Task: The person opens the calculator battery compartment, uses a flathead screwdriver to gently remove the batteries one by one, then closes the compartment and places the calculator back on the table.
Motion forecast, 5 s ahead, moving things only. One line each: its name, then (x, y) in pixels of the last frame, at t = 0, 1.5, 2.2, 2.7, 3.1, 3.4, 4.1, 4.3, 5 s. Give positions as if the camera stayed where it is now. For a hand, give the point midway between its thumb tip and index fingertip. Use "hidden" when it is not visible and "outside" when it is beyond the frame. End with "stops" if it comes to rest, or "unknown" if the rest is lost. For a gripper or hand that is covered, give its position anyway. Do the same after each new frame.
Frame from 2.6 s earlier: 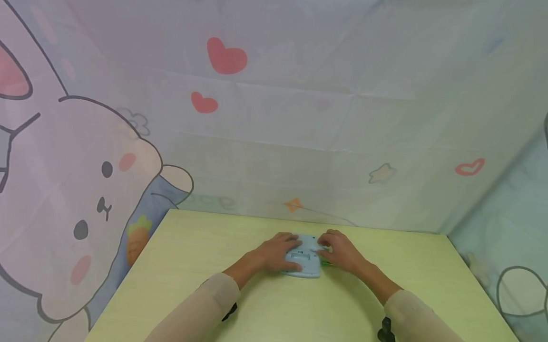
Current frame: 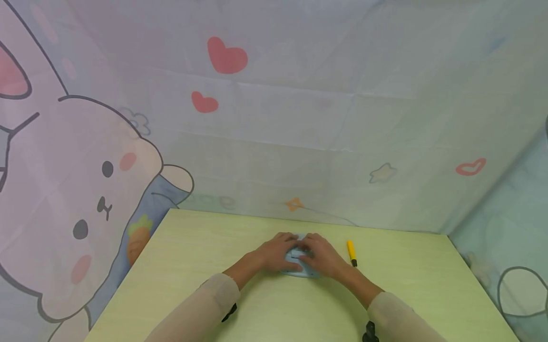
left hand: (299, 249) (298, 250) (298, 250) (298, 250) (298, 250) (298, 250) (297, 251) (297, 250) (280, 250)
right hand: (295, 247) (296, 250) (296, 251) (295, 252) (296, 253) (295, 253) (299, 252) (302, 251) (311, 254)

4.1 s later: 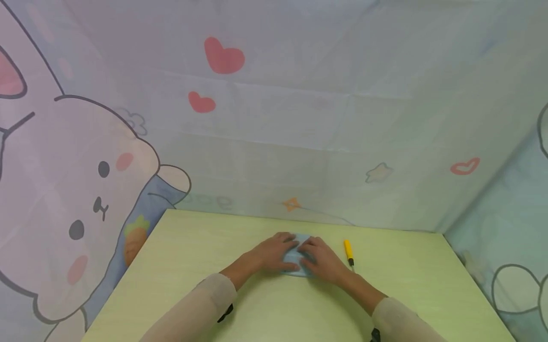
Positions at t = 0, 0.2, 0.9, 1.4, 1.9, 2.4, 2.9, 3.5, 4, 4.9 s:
left hand: (295, 249) (295, 248) (278, 248) (276, 251) (276, 251) (277, 250) (276, 251) (277, 251) (277, 247) (276, 240)
right hand: (296, 250) (300, 249) (309, 252) (312, 256) (311, 256) (312, 257) (312, 256) (312, 254) (313, 253) (312, 248)

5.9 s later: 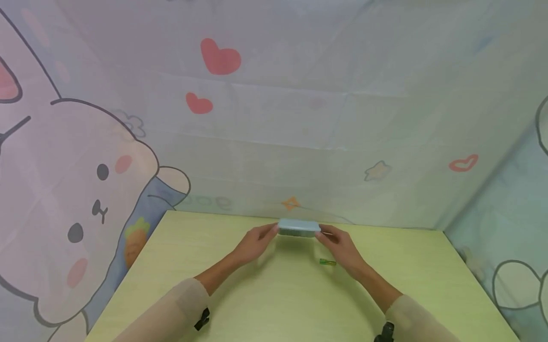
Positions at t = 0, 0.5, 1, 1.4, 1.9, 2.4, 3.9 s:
light blue calculator: (299, 229) (298, 229) (295, 230) (294, 228) (297, 229) (296, 231) (293, 244)

